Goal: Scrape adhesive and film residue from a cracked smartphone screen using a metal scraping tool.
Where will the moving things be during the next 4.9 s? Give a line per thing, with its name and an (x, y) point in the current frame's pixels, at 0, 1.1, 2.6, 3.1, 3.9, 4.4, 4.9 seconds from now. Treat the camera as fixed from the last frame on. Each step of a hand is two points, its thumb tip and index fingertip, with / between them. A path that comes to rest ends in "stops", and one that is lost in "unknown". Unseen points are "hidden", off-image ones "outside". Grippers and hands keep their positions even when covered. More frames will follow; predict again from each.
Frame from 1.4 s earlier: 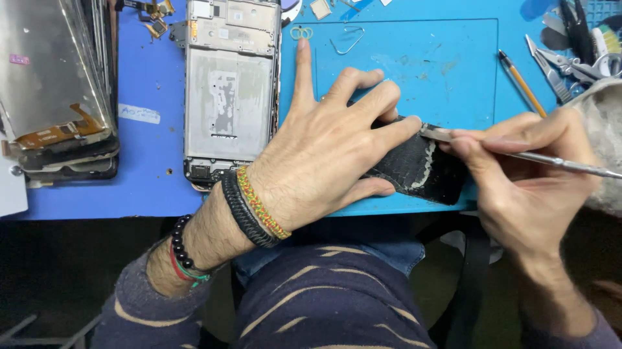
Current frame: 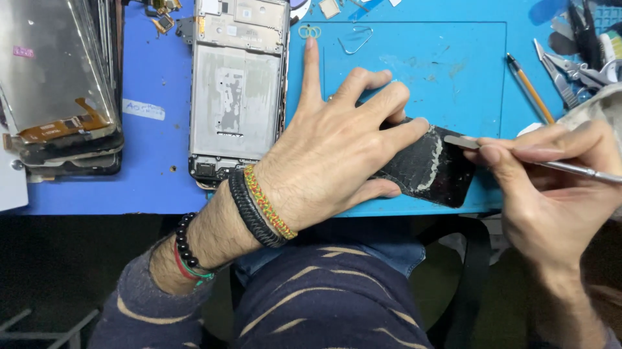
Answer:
metal scraping tool: (550, 164) (553, 167) (549, 163) (549, 161) (560, 171) (568, 176) (566, 162)
left hand: (392, 195)/(422, 125) (392, 195)/(424, 124) (393, 193)/(425, 124) (393, 194)/(425, 122) (391, 205)/(427, 130) (392, 209)/(428, 136) (389, 195)/(422, 125)
right hand: (492, 141)/(530, 153) (490, 143)/(528, 160) (484, 140)/(528, 155) (485, 137)/(527, 157) (488, 148)/(518, 160) (478, 152)/(503, 159) (478, 140)/(509, 145)

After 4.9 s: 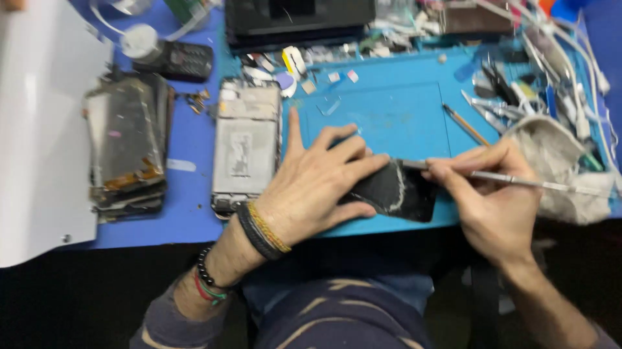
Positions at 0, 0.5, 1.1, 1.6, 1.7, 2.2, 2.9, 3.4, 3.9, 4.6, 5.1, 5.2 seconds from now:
metal scraping tool: (505, 178) (494, 183) (487, 180) (479, 180) (479, 183) (481, 183) (482, 183) (483, 182) (487, 182) (483, 181) (486, 182) (479, 183)
left hand: (369, 215)/(384, 158) (369, 212)/(390, 130) (368, 210)/(379, 153) stops
right hand: (436, 167)/(460, 169) (439, 169)/(460, 173) (440, 167)/(467, 173) (427, 165)/(455, 173) (428, 170)/(454, 175) (435, 169)/(465, 182) (436, 172)/(464, 184) (436, 167)/(470, 182) (442, 175)/(468, 185) (433, 170)/(461, 180) (436, 170)/(464, 176) (427, 169)/(455, 177)

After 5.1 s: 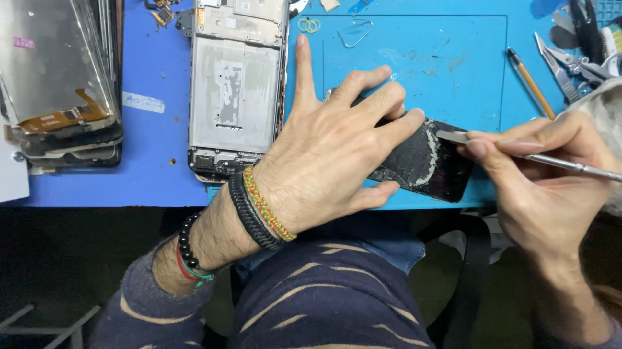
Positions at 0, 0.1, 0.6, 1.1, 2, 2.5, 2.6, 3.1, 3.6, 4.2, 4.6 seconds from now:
metal scraping tool: (546, 160) (538, 161) (544, 157) (544, 161) (545, 160) (542, 161) (545, 165) (545, 165) (554, 157) (553, 136) (556, 144)
left hand: (389, 189)/(415, 115) (389, 189)/(416, 114) (388, 189)/(414, 114) (388, 190)/(416, 115) (393, 198)/(417, 112) (393, 188)/(436, 95) (390, 184)/(423, 107) (392, 191)/(413, 112) (394, 180)/(402, 105) (381, 177)/(408, 112) (382, 177)/(405, 111)
right hand: (479, 138)/(517, 150) (468, 137)/(505, 151) (475, 132)/(511, 149) (475, 135)/(512, 147) (476, 136)/(513, 146) (467, 138)/(506, 148) (472, 138)/(510, 153) (472, 135)/(506, 156) (486, 131)/(527, 129) (484, 118)/(524, 126) (489, 122)/(529, 138)

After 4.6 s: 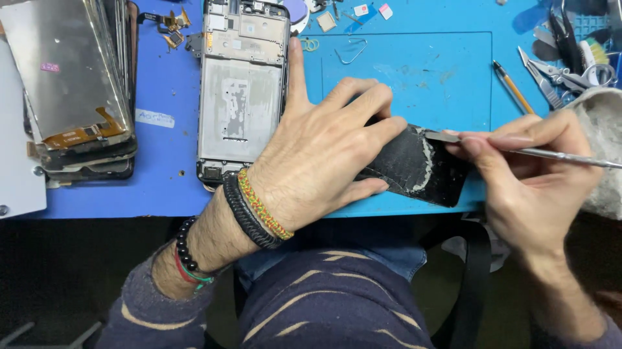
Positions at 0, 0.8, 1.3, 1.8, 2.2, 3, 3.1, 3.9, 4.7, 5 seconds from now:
metal scraping tool: (537, 152) (536, 160) (538, 157) (525, 158) (524, 157) (526, 159) (519, 156) (521, 169) (521, 167) (517, 161)
left hand: (378, 186)/(396, 125) (377, 200)/(400, 129) (376, 190)/(394, 122) (375, 188)/(393, 126) stops
right hand: (476, 134)/(513, 147) (455, 145)/(478, 154) (465, 138)/(496, 150) (462, 140)/(500, 152) (467, 137)/(502, 152) (466, 137)/(505, 154) (462, 137)/(505, 155) (459, 140)/(497, 159) (461, 139)/(502, 157) (459, 134)/(498, 152)

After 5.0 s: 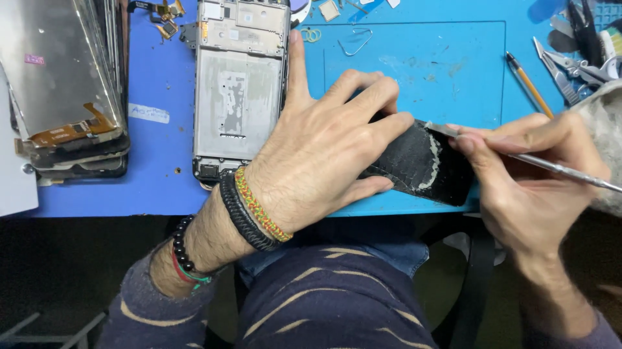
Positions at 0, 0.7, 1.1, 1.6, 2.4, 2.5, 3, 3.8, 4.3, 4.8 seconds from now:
right hand: (472, 132)/(514, 151) (471, 142)/(506, 157) (480, 140)/(514, 154) (484, 136)/(517, 156) (486, 138)/(521, 158) (473, 131)/(513, 153) (466, 135)/(512, 151) (463, 138)/(506, 160) (463, 134)/(500, 155) (460, 134)/(502, 149)

